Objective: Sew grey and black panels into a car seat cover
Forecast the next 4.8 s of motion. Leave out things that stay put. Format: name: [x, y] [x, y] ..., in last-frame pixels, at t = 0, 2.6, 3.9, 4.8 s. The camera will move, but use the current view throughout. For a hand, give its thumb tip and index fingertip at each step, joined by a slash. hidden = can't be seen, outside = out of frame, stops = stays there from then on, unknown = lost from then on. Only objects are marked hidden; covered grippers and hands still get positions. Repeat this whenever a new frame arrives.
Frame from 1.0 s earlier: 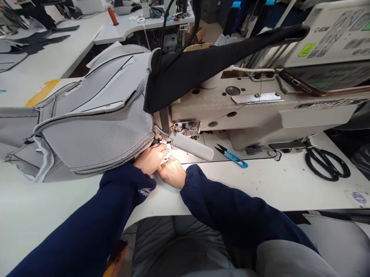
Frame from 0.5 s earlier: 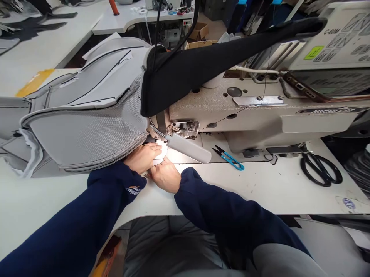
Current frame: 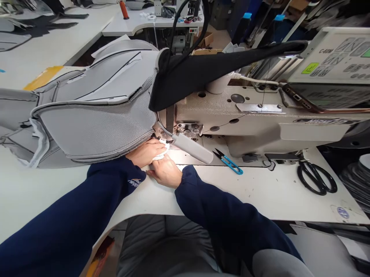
grey and black car seat cover: [98, 112] [101, 132] [56, 174] [80, 177]
curved grey fabric strip: [161, 151] [159, 179] [146, 148] [131, 137]
left hand: [158, 154]/[160, 158] [98, 154]/[94, 155] [115, 146]/[121, 140] [67, 119]/[47, 91]
right hand: [146, 171]/[150, 162] [148, 176]/[142, 157] [137, 206]/[137, 173] [158, 175]/[153, 167]

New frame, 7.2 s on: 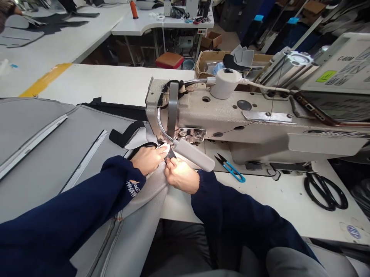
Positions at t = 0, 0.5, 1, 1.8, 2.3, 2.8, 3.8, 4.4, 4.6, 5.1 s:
grey and black car seat cover: [72, 158] [69, 155] [69, 158] [70, 151] [69, 145] [67, 152] [72, 134] [74, 126] [66, 130] [70, 132]
curved grey fabric strip: [142, 138] [141, 138] [141, 138] [153, 143] [161, 147] [139, 132] [160, 146] [161, 145] [147, 128] [162, 147]
right hand: [169, 171]/[169, 170] [169, 169]/[166, 164] [167, 177]/[164, 167] [160, 176]/[159, 168] [150, 175]/[151, 166] [164, 173]/[162, 167] [158, 170]/[157, 164] [160, 163]/[160, 163] [169, 164]/[168, 168] [162, 170]/[159, 165]

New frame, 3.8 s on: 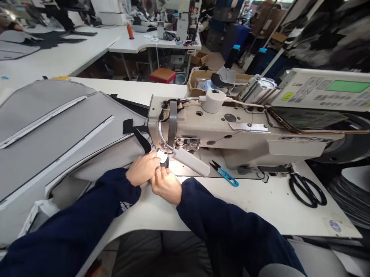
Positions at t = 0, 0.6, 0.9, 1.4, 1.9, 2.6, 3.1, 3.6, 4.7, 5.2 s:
grey and black car seat cover: [72, 146] [75, 138] [68, 142] [71, 144] [68, 142] [69, 144] [70, 143] [67, 142] [49, 187] [50, 164]
curved grey fabric strip: [159, 155] [161, 154] [147, 138] [161, 156] [161, 155] [159, 155] [162, 157] [162, 156] [144, 151] [164, 166]
left hand: [159, 166]/[158, 170] [159, 162]/[158, 166] [151, 157]/[156, 157] [162, 168]/[160, 168] [164, 165]/[165, 167] [162, 170]/[160, 171] [158, 165]/[158, 168] [160, 165]/[161, 166] [118, 213]/[129, 204] [153, 175]/[166, 166]
right hand: [156, 179]/[155, 173] [159, 172]/[158, 172] [167, 172]/[167, 176] [160, 179]/[157, 174] [160, 175]/[158, 170] [163, 177]/[162, 179] [162, 174]/[160, 175] [159, 173]/[160, 175] [158, 185]/[151, 164] [158, 189]/[157, 181]

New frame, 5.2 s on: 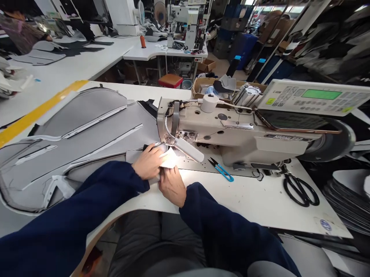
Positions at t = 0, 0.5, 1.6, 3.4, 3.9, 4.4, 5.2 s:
grey and black car seat cover: [81, 146] [88, 144] [93, 137] [93, 135] [95, 135] [87, 127] [44, 156]
curved grey fabric strip: [167, 158] [164, 150] [154, 144] hidden [148, 143] [157, 150] [173, 165]
left hand: [157, 163]/[169, 158] [161, 168]/[172, 161] [163, 164]/[164, 164] unknown
right hand: [161, 177]/[160, 171] [159, 180]/[159, 175] [164, 172]/[163, 172] [161, 170]/[160, 163] [159, 170]/[159, 164] [161, 167]/[159, 165] [118, 119]/[123, 104]

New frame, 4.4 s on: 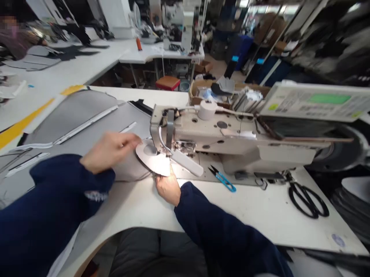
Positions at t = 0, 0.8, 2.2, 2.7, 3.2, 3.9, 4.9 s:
grey and black car seat cover: [78, 138] [24, 173] outside [10, 163] [61, 165] [80, 159] [87, 154]
curved grey fabric strip: [154, 160] [171, 176] [171, 176] [171, 176] [155, 165] [148, 158] [155, 160]
left hand: [131, 133]/[131, 134] [90, 146]/[93, 153] unknown
right hand: [158, 178]/[157, 176] [110, 131]/[116, 114] [56, 224]/[12, 202] unknown

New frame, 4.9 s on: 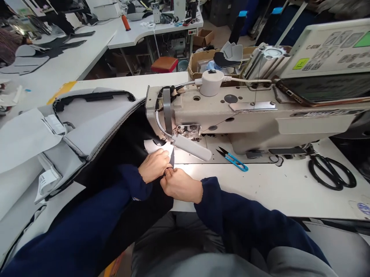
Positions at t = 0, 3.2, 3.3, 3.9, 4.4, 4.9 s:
grey and black car seat cover: [84, 150] [151, 218] [151, 218] [151, 218] [65, 169] [82, 158]
right hand: [169, 180]/[169, 182] outside/[204, 242] outside/[322, 237] outside [290, 175]/[288, 166] [170, 174]/[165, 172]

